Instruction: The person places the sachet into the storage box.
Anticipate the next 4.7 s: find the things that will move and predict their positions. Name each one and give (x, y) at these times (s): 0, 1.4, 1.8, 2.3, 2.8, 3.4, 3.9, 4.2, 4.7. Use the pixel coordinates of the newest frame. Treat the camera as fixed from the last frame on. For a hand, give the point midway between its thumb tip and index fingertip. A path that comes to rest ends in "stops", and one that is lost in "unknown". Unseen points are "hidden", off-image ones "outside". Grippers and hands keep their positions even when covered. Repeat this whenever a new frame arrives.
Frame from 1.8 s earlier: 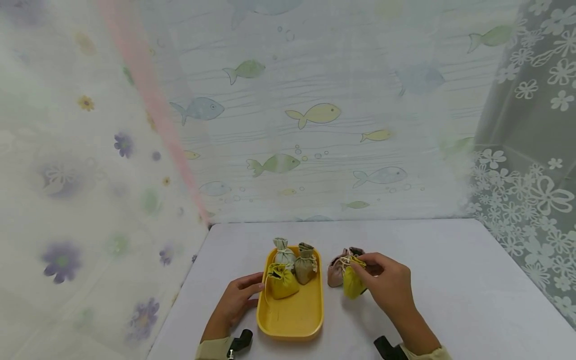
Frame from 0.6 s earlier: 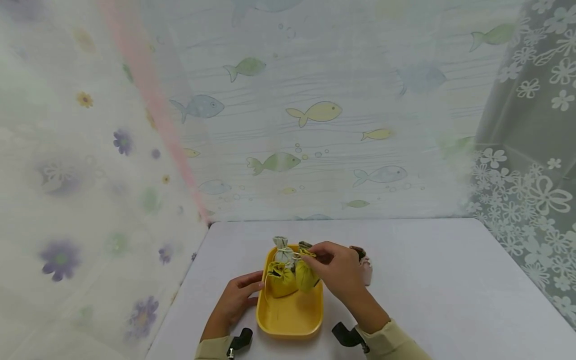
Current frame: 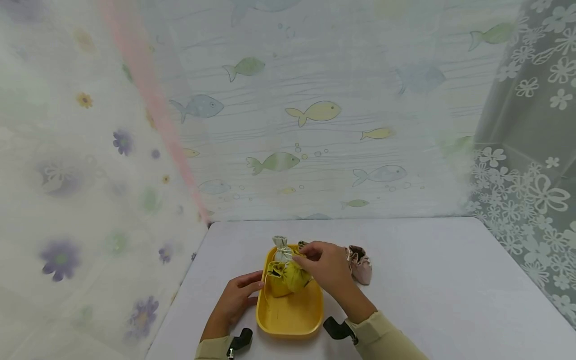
yellow drawstring sachet: (296, 277) (306, 286) (307, 282) stops
right hand: (294, 257) (300, 267) (310, 258) (327, 256) (333, 255) (334, 255) (336, 254) (337, 252) (335, 248)

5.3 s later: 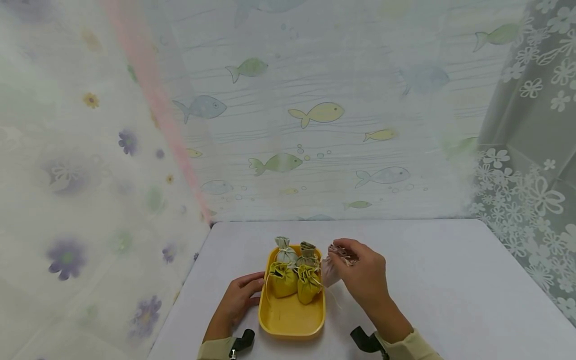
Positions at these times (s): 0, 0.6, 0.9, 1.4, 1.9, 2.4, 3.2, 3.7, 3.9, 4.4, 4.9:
pink drawstring sachet: (330, 269) (314, 281) (304, 288) (286, 300) (278, 306) stops
pink drawstring sachet: (361, 261) (361, 261) (361, 261) (361, 261) (361, 261) (361, 261) (361, 261) (354, 263) (355, 264) (345, 270) (334, 293)
right hand: (329, 248) (311, 260) (299, 267) (280, 278) (271, 293) (274, 287) (347, 251) (350, 255) (348, 254) (346, 258) (337, 264)

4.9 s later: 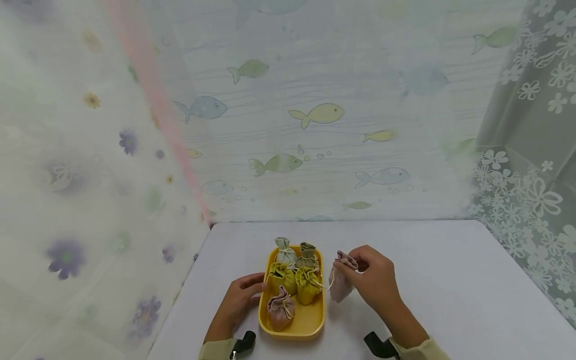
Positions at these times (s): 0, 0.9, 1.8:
pink drawstring sachet: (341, 280) (308, 310) (304, 312)
right hand: (337, 264) (303, 294) (297, 300)

